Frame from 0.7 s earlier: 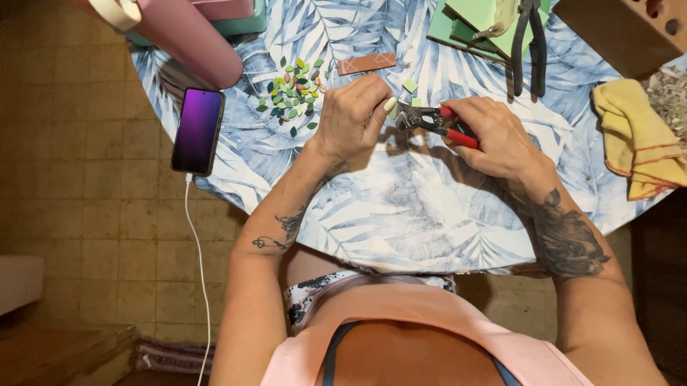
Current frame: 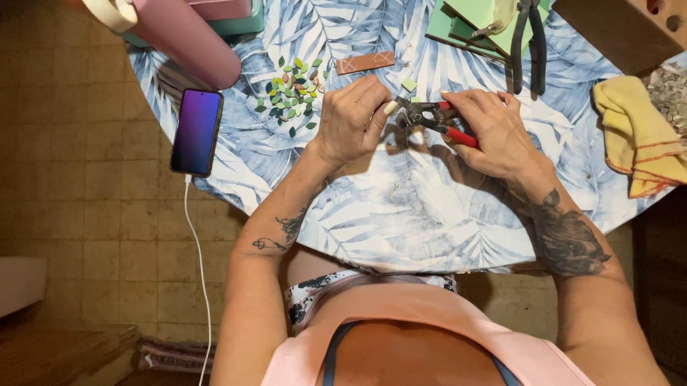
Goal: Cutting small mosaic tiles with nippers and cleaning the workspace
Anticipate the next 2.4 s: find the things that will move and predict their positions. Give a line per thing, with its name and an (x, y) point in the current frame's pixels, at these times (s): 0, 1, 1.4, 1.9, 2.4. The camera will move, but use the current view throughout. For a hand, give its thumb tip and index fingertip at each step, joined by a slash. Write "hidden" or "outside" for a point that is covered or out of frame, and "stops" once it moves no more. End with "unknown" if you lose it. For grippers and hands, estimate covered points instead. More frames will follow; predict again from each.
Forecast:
right hand: (454, 147)/(444, 95) (451, 146)/(443, 95) (459, 143)/(450, 112) stops

